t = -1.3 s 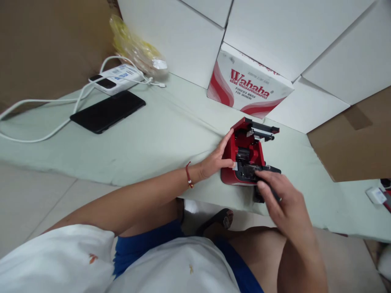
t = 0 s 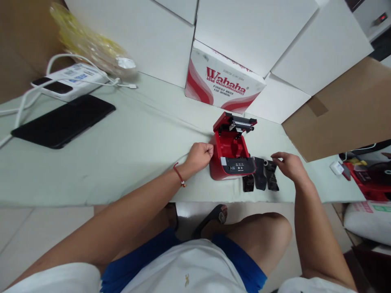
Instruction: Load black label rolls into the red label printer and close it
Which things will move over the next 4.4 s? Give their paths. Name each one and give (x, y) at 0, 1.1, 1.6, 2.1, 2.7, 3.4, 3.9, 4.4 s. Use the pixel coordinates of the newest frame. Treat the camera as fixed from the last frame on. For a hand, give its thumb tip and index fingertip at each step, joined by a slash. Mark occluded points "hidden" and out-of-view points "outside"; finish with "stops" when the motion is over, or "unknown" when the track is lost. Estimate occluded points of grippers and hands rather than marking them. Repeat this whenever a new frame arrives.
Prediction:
red label printer's hinged lid: (235, 124) (235, 124) (235, 124) (235, 124) (236, 124) (234, 144) (236, 140) (236, 140)
black label roll: (260, 173) (232, 151) (230, 151) (229, 150) (229, 150) hidden hidden (230, 150)
left hand: (205, 157)/(207, 159) (206, 157)/(208, 160) (206, 157)/(209, 160) (205, 157)/(208, 159) (226, 116)/(230, 117) (227, 162)/(232, 152) (226, 161)/(219, 124) (209, 142)/(210, 132)
right hand: (272, 160)/(268, 157) (234, 146)/(231, 138) (230, 146)/(224, 141) (236, 185)/(229, 168) (244, 185)/(238, 170) (242, 187)/(238, 170) (243, 188)/(239, 171) (238, 145)/(232, 142)

